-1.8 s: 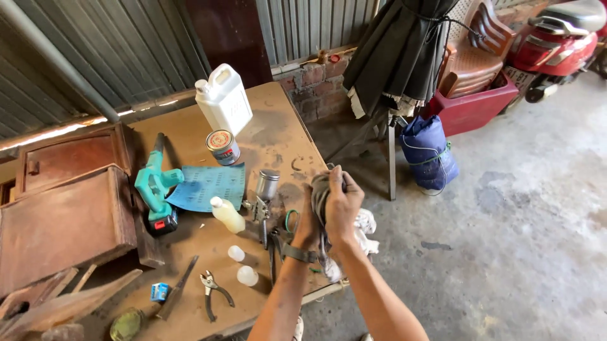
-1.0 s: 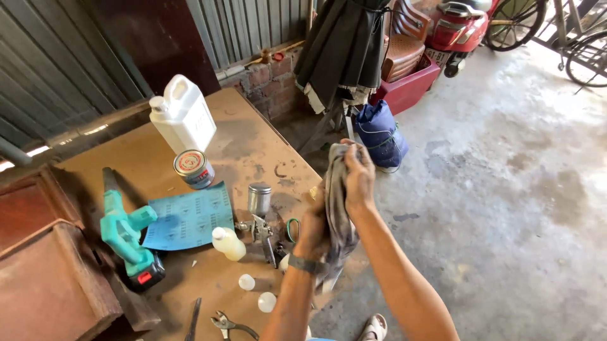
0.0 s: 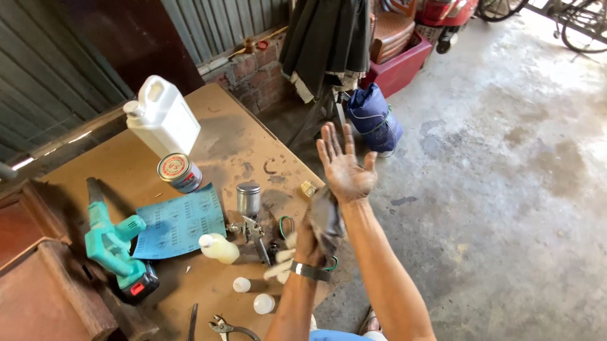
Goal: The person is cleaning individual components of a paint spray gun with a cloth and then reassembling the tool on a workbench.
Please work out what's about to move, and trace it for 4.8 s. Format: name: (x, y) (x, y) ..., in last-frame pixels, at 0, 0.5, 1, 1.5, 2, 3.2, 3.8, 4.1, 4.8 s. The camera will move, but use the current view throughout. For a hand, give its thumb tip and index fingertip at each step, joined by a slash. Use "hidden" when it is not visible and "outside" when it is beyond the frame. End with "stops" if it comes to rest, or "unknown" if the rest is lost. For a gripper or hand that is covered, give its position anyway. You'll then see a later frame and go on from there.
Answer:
grey and white stained rag: (325, 220) (318, 222) (305, 187) (333, 195) (316, 204) (334, 191) (371, 197) (367, 196) (364, 200)
left hand: (318, 206)/(325, 195) (296, 173)/(307, 169) (272, 169)/(281, 163) (239, 192)/(274, 154) (255, 193)/(284, 144) (290, 195)/(290, 168) (301, 197)/(322, 161) (320, 200)/(344, 163) (307, 189)/(315, 172)
right hand: (380, 149)/(348, 124) (359, 168)/(313, 139) (298, 186)/(307, 155) (322, 171)/(332, 155) (314, 170)/(309, 167) (345, 188)/(345, 178) (348, 212)/(352, 187) (352, 214)/(353, 175) (374, 160)/(361, 149)

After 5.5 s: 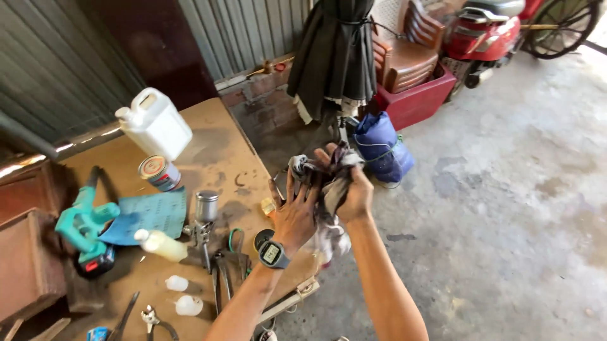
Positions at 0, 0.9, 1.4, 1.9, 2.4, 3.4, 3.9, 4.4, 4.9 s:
grey and white stained rag: (328, 194) (329, 211) (339, 235) (330, 218) (325, 266) (253, 280) (249, 306) (262, 318) (310, 278)
left hand: (314, 208)/(322, 173) (314, 214)/(315, 201) (322, 230)/(327, 215) (324, 232)/(312, 210) (304, 253)/(308, 245) (260, 292)/(268, 269) (266, 250)/(269, 261) (242, 253)/(237, 258) (232, 244)/(224, 253)
right hand: (350, 141)/(335, 148) (325, 181)/(319, 184) (330, 200)/(327, 204) (326, 217)/(322, 220) (318, 232)/(316, 236) (261, 247)/(256, 260) (251, 271)/(244, 280) (293, 280)/(283, 279) (326, 251)/(316, 251)

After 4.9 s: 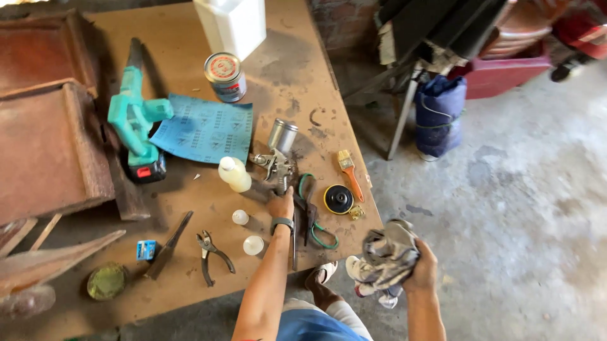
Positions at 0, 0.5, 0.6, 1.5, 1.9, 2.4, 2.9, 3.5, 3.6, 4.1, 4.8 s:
grey and white stained rag: (387, 258) (323, 216) (324, 222) (318, 214) (325, 209) (330, 211) (319, 207) (338, 196) (340, 197) (346, 172) (343, 176)
metal paint spray gun with cup: (278, 159) (269, 159) (276, 156) (276, 159) (277, 159) (278, 150) (275, 150) (305, 122) (311, 114) (343, 107) (339, 114)
left hand: (287, 186)/(272, 190) (292, 183)/(295, 185) (297, 189)/(297, 180) (307, 198)/(306, 191) (296, 210)/(296, 200) (284, 203)/(282, 195) (273, 182)/(269, 185) (303, 168)/(293, 159) (310, 161)/(296, 154) (328, 163)/(310, 152) (312, 139)/(290, 150)
right hand: (414, 237)/(401, 233) (311, 179)/(313, 176) (297, 182)/(305, 174) (290, 190)/(316, 173) (290, 188)/(299, 172) (291, 159)/(295, 174) (286, 169)/(292, 178) (302, 122)/(307, 97) (307, 119)/(326, 88) (350, 110)/(340, 117) (337, 122)/(335, 135)

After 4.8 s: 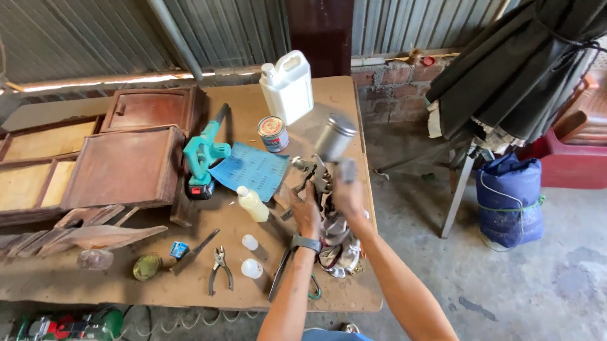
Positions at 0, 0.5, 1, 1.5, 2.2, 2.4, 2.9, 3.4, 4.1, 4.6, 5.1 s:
grey and white stained rag: (338, 223) (326, 214) (322, 213) (327, 239) (327, 221) (323, 224) (323, 240) (320, 240) (302, 234) (328, 234) (299, 220)
metal paint spray gun with cup: (322, 163) (323, 152) (307, 156) (277, 165) (277, 163) (291, 163) (295, 174) (287, 177) (286, 167) (270, 172) (265, 186)
left hand: (306, 182)/(295, 190) (296, 175)/(328, 178) (291, 166)/(314, 169) (291, 171)/(299, 170) (285, 185)/(294, 183) (291, 189)/(293, 201) (289, 186)/(285, 195) (281, 181)/(287, 193) (276, 187)/(276, 188) (264, 183)/(272, 189) (267, 201)/(272, 199)
right hand: (336, 174)/(338, 185) (316, 186)/(320, 173) (307, 216)/(307, 179) (319, 202)/(318, 208) (330, 172)/(325, 181) (315, 174)/(306, 183) (289, 181)/(296, 205) (294, 205)/(299, 211) (294, 184)/(281, 186) (305, 202)/(305, 200) (274, 164)/(273, 129)

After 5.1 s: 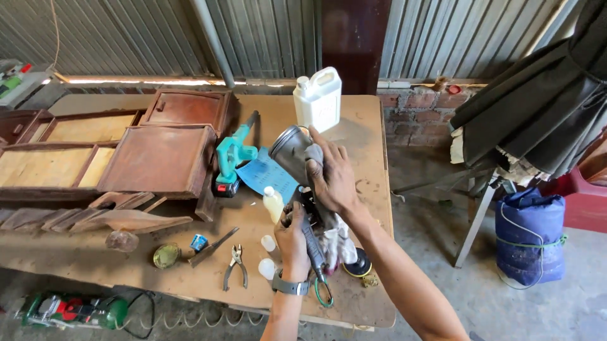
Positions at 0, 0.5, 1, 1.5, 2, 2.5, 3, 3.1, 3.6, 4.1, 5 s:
grey and white stained rag: (330, 218) (334, 220) (345, 219) (337, 173) (357, 220) (346, 249) (351, 231) (354, 237) (357, 234) (335, 206) (367, 216)
metal paint spray gun with cup: (298, 185) (308, 192) (315, 193) (302, 208) (329, 205) (301, 184) (325, 204) (332, 217) (323, 225) hidden hidden
left hand: (298, 199)/(302, 198) (299, 212)/(293, 202) (310, 213)/(296, 199) (313, 205)/(298, 194) (312, 221)/(306, 207) (292, 190)/(290, 184) (318, 212)/(313, 204) (321, 220)/(316, 211) (322, 225)/(312, 222) (310, 206)/(322, 197) (312, 196)/(343, 203)
right hand: (312, 163)/(314, 131) (344, 152)/(335, 167) (318, 153)/(330, 139) (297, 191)/(294, 163) (326, 158)/(327, 167) (338, 235)/(351, 208) (356, 235)/(368, 218) (355, 225)/(361, 214) (360, 208)/(356, 208) (317, 230)/(310, 207) (328, 214)/(326, 210)

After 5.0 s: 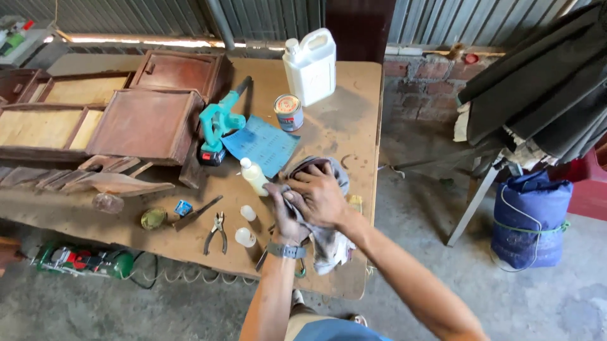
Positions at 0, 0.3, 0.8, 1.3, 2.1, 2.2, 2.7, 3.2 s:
grey and white stained rag: (324, 204) (337, 211) (313, 192) (295, 207) (296, 204) (307, 213) (327, 226) (343, 203)
left hand: (263, 181)/(296, 189) (302, 184)/(299, 178) (302, 177)/(277, 166) (296, 180)/(296, 174) (282, 167)/(297, 163) (292, 173)/(307, 168) (298, 157)/(343, 171) (277, 166)/(320, 137)
right hand: (287, 198)/(289, 194) (304, 186)/(307, 203) (345, 154)/(310, 150) (313, 212)/(308, 169) (316, 171)/(292, 159) (338, 162)/(304, 147) (311, 200)/(307, 183) (358, 129)/(350, 139)

